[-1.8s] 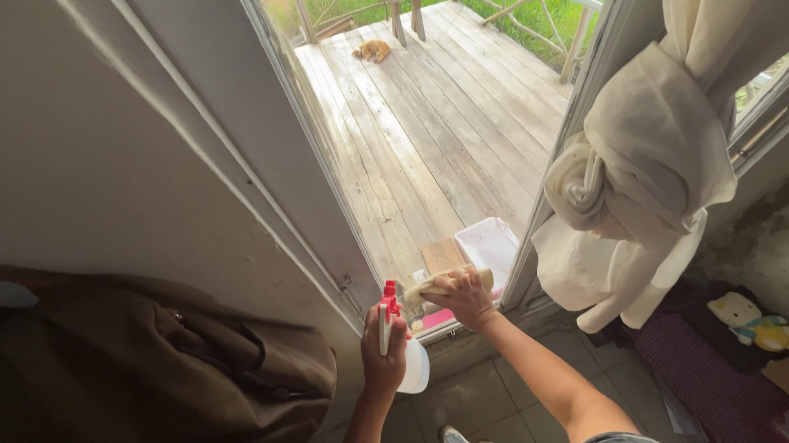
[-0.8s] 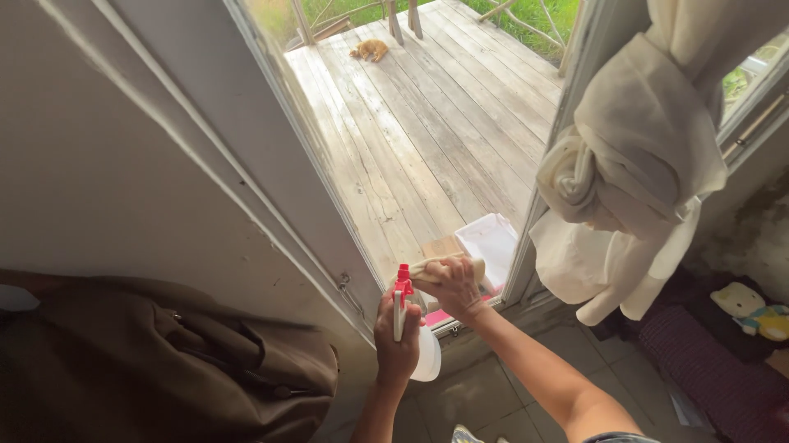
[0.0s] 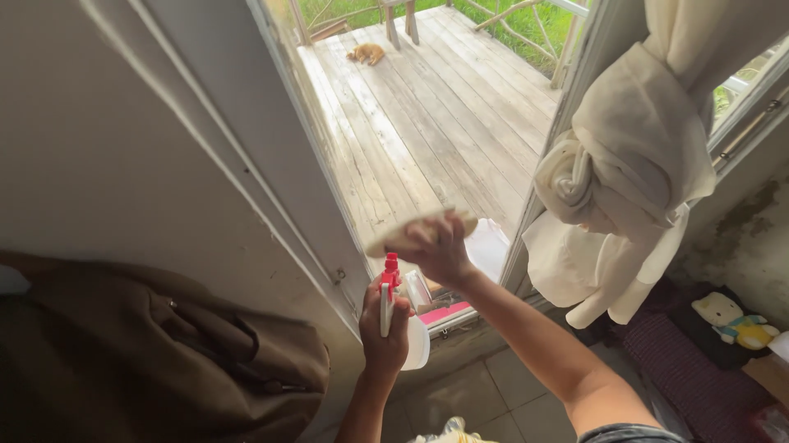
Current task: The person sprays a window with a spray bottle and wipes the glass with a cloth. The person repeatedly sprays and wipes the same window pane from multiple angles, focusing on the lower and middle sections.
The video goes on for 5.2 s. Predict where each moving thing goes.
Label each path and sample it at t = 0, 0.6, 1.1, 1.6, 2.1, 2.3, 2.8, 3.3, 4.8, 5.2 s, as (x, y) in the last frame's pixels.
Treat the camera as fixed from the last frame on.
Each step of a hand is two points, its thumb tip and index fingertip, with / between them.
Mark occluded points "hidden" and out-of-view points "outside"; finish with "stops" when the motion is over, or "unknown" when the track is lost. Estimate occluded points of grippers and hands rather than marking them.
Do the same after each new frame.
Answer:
white spray bottle with red nozzle: (402, 317) (414, 332) (415, 329) (418, 331) (418, 324) (421, 324) (423, 325) (419, 330) (393, 342) (381, 331)
pale yellow cloth: (422, 233) (457, 41) (453, 219) (472, 168) (500, 92) (497, 156) (483, 239) (486, 230) (440, 303) (413, 288)
left hand: (400, 300)/(400, 279) (417, 312)/(418, 319) (420, 309)/(422, 309) (418, 310)/(422, 305) (416, 302)/(420, 290) (419, 303)/(425, 308) (424, 308)/(428, 315) (418, 311)/(423, 315) (391, 324)/(397, 330) (376, 322)/(389, 329)
right hand: (400, 238)/(385, 243) (471, 48)/(500, 28) (454, 216)/(429, 217) (509, 38)/(498, 22) (508, 100)/(504, 96) (501, 160)/(478, 161) (486, 242)/(475, 240) (501, 244)/(506, 232) (449, 296)/(458, 291) (405, 304)/(412, 288)

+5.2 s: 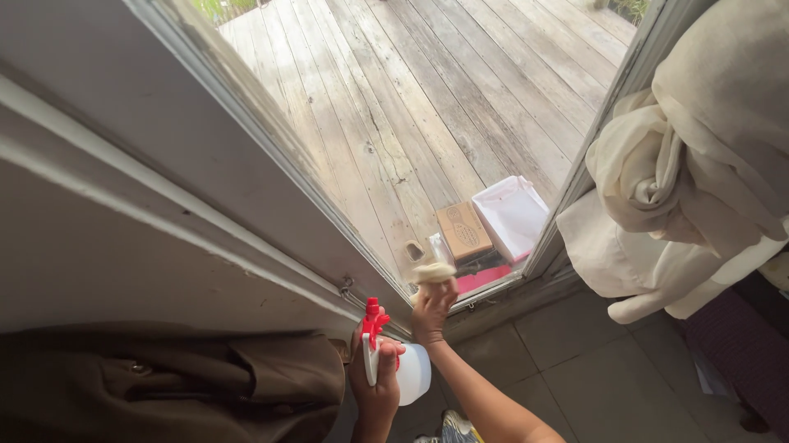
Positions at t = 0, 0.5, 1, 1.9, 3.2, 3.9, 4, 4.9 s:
white spray bottle with red nozzle: (392, 356) (408, 354) (401, 344) (374, 384) (365, 350) (342, 358) (354, 360) (375, 311)
pale yellow cloth: (433, 274) (503, 303) (490, 285) (373, 184) (429, 225) (424, 190) (437, 197) (479, 145)
left hand: (384, 350)/(401, 348) (402, 345)/(415, 344) (398, 337)/(409, 340) (371, 375)/(376, 339) (363, 328)/(367, 304) (327, 319)/(339, 323) (341, 318)/(354, 316) (380, 251)/(379, 224)
right hand: (425, 292)/(431, 276) (503, 293)/(527, 288) (491, 278)/(510, 274) (381, 221)/(360, 193) (448, 230)/(436, 217) (405, 193)/(383, 195) (423, 200)/(394, 198) (474, 148)/(422, 142)

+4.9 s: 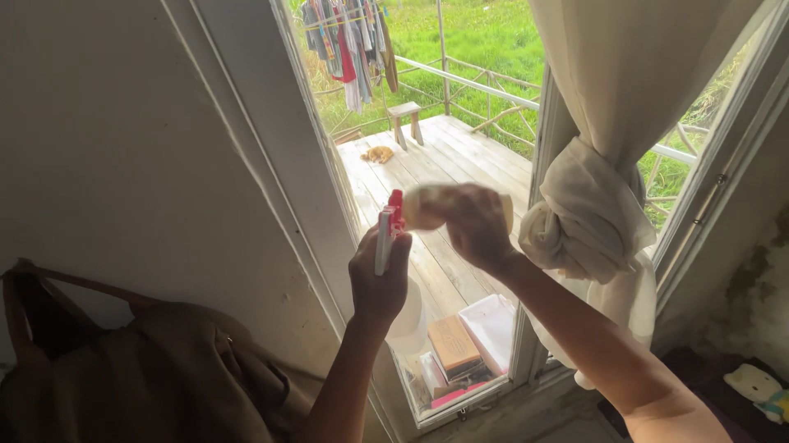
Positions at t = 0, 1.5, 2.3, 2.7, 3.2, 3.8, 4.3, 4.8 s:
white spray bottle with red nozzle: (399, 279) (366, 243) (362, 240) (364, 240) (369, 239) (364, 234) (371, 240) (367, 242)
pale yellow cloth: (451, 207) (427, 192) (404, 101) (441, 24) (438, 125) outside (443, 217) (445, 136)
left hand: (406, 237)/(403, 234) (364, 202)/(329, 160) (368, 201)/(329, 161) (370, 199)/(345, 169) (372, 201)/(354, 177) (366, 200)/(361, 185) (376, 204)/(350, 169) (371, 205)/(336, 166)
right hand: (449, 210)/(424, 203) (411, 190)/(391, 185) (397, 108)/(366, 89) (449, 35)/(437, 14) (437, 130)/(414, 121) outside (450, 231)/(426, 220) (447, 136)/(437, 123)

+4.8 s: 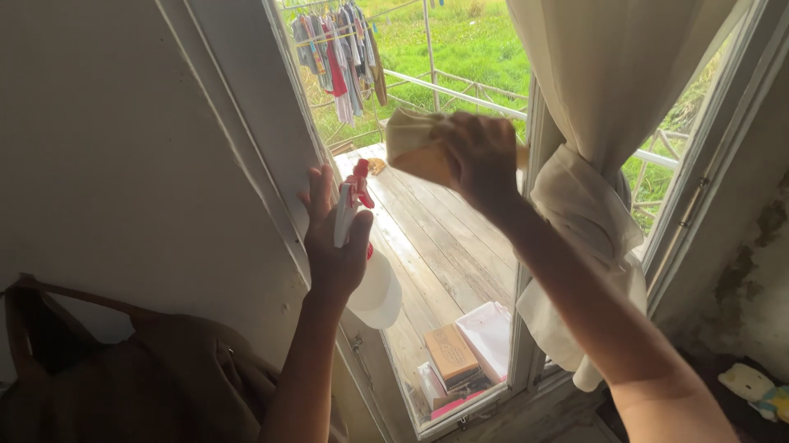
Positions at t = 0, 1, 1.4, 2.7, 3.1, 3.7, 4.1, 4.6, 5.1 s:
white spray bottle with red nozzle: (366, 250) (364, 241) (384, 302) (392, 323) (398, 330) (415, 355) (412, 361) (417, 369) (408, 369)
pale yellow cloth: (439, 145) (429, 107) (450, 203) (483, 14) (406, 215) (449, 132) (433, 278) (449, 97) (465, 277)
left hand: (369, 213)/(334, 176) (354, 210)/(360, 200) (387, 256)/(385, 254) (389, 286)/(392, 301) (396, 295)/(398, 285) (412, 323)/(415, 331) (409, 331)/(410, 326) (413, 338)/(415, 354) (407, 342)/(409, 342)
right hand: (441, 145)/(431, 132) (433, 121)/(417, 105) (441, 212)/(427, 204) (448, 18)/outside (405, 231)/(381, 227) (440, 136)/(423, 124) (414, 289)/(411, 292) (455, 109)/(433, 95) (448, 283)/(449, 291)

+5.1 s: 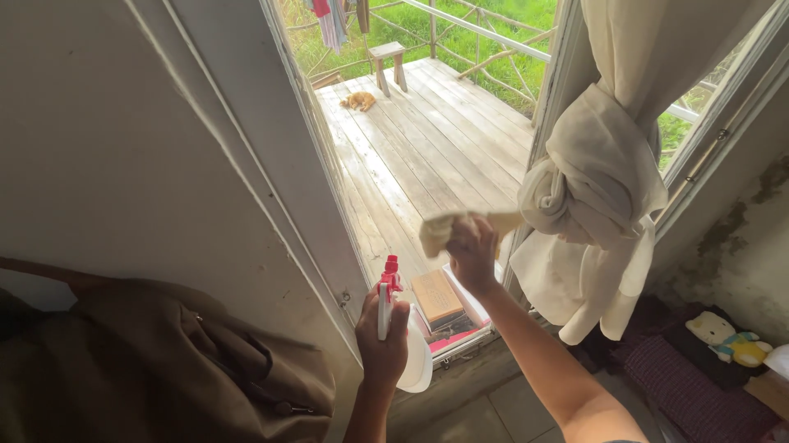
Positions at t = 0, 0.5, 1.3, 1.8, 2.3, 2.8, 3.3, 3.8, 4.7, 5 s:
white spray bottle with red nozzle: (402, 330) (410, 324) (403, 334) (399, 341) (404, 313) (401, 326) (408, 330) (410, 323) (409, 339) (400, 359)
pale yellow cloth: (464, 230) (483, 227) (513, 223) (455, 268) (410, 66) (429, 281) (419, 5) (422, 199) (422, 125) (423, 259)
left hand: (401, 302)/(403, 300) (407, 296)/(409, 300) (402, 309)/(404, 303) (400, 315)/(399, 304) (403, 291)/(405, 295) (404, 303)/(401, 286) (410, 304)/(414, 306) (413, 298)/(413, 307) (413, 307)/(416, 313) (400, 325)/(400, 320)
right hand: (445, 236)/(446, 244) outside (504, 228)/(513, 213) (466, 263)/(454, 265) (419, 100)/(407, 66) (410, 286)/(411, 274) (433, 19)/(419, 5) (420, 208)/(428, 222) (427, 139)/(417, 149) (417, 260)/(423, 244)

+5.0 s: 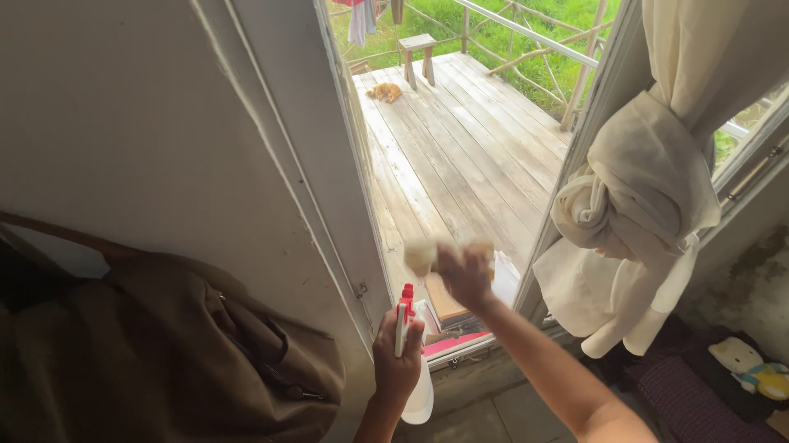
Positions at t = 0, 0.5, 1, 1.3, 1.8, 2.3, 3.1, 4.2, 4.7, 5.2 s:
white spray bottle with red nozzle: (412, 357) (408, 364) (415, 353) (424, 354) (419, 348) (412, 347) (423, 353) (431, 358) stops
pale yellow cloth: (441, 257) (464, 112) (436, 277) (452, 194) (432, 251) (461, 168) (469, 197) (459, 293) (458, 349) (472, 223)
left hand: (415, 322)/(415, 318) (412, 335)/(410, 323) (420, 328)/(422, 324) (428, 327)/(431, 338) (425, 323)/(424, 315) (417, 323)/(419, 327) (431, 327)/(431, 333) (432, 346)/(436, 351) (429, 353)/(432, 354) (429, 353)/(432, 350)
right hand: (435, 258)/(443, 242) (485, 105)/(475, 96) (434, 281)/(424, 273) (458, 192)/(459, 205) (423, 258)/(435, 240) (467, 174)/(478, 163) (480, 196)/(487, 211) (460, 297)/(465, 285) (449, 352)/(449, 351) (498, 212)/(494, 231)

